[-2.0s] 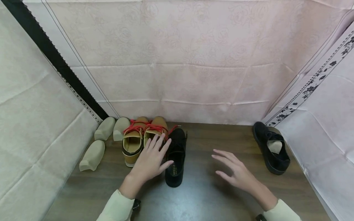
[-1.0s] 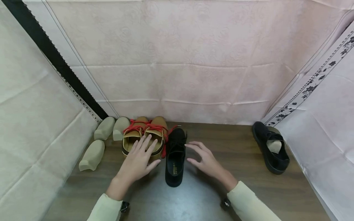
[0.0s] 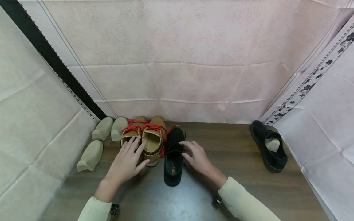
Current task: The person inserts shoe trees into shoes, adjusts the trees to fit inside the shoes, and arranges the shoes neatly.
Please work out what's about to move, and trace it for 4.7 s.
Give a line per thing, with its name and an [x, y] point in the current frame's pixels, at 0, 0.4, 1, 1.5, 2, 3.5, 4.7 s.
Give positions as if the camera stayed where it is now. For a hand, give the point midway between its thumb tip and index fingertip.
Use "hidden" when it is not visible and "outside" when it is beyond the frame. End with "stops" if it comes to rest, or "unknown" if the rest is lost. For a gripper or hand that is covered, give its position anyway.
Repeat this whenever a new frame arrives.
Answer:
left hand: [146, 151] [141, 150] [127, 150] [113, 151] [102, 152] [88, 159] [89, 159]

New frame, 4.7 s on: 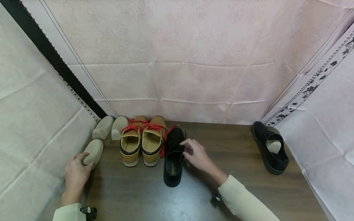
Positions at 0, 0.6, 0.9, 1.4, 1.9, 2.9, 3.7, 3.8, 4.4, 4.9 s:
beige foam shoe tree: [93, 152] [93, 153] [93, 153] [94, 153] [95, 152] [98, 143] [111, 137] [112, 137] [123, 137] [130, 138]
left hand: [89, 158] [90, 158] [90, 159] [90, 159] [91, 158] [93, 149] [105, 143] [107, 142] [117, 143] [123, 145]

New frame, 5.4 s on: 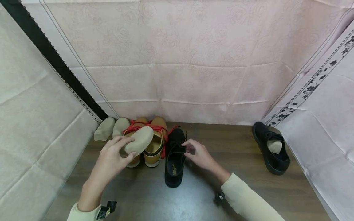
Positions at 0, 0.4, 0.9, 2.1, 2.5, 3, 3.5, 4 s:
beige foam shoe tree: [139, 141] [147, 144] [153, 149] [168, 164] [171, 166] [172, 165] stops
left hand: [133, 147] [142, 149] [149, 152] [165, 166] [169, 167] [171, 168] [172, 168] [173, 165]

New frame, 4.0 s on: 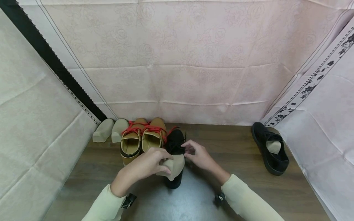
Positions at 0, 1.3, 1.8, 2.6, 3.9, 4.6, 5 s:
beige foam shoe tree: [174, 166] [176, 163] [176, 162] [178, 159] [176, 159] stops
left hand: [172, 166] [177, 161] [176, 158] [177, 156] [176, 154] [176, 151] [175, 150]

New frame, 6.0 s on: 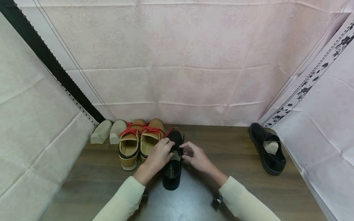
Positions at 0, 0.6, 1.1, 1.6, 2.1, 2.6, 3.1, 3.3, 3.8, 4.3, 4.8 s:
beige foam shoe tree: [175, 156] [173, 156] [173, 156] [173, 156] [173, 156] [173, 156] [174, 156] [176, 156] [181, 156] [185, 155] [189, 155]
black lace-up shoe: [174, 160] [173, 159] [173, 159] [173, 159] [173, 159] [173, 159] [173, 159] [176, 159] [180, 159] [185, 158] [189, 158]
left hand: [173, 149] [172, 149] [165, 148] [157, 149] [151, 152] [147, 153] [150, 154] [152, 154] [156, 154] [161, 154] [166, 155]
right hand: [180, 152] [178, 152] [176, 161] [170, 174] [170, 180] [170, 181] [172, 179] [175, 179] [182, 179] [185, 179] [190, 178]

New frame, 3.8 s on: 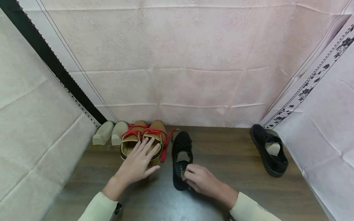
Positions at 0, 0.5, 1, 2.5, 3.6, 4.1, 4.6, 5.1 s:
beige foam shoe tree: [183, 157] [187, 156] [191, 156] [202, 154] [217, 153] [224, 153] [230, 152] [236, 151]
black lace-up shoe: [182, 160] [187, 159] [191, 159] [202, 158] [217, 156] [223, 156] [229, 155] [235, 154]
left hand: [158, 155] [162, 154] [168, 156] unknown
right hand: [183, 180] [187, 180] [192, 179] [204, 178] [218, 176] [225, 174] [231, 173] [239, 171]

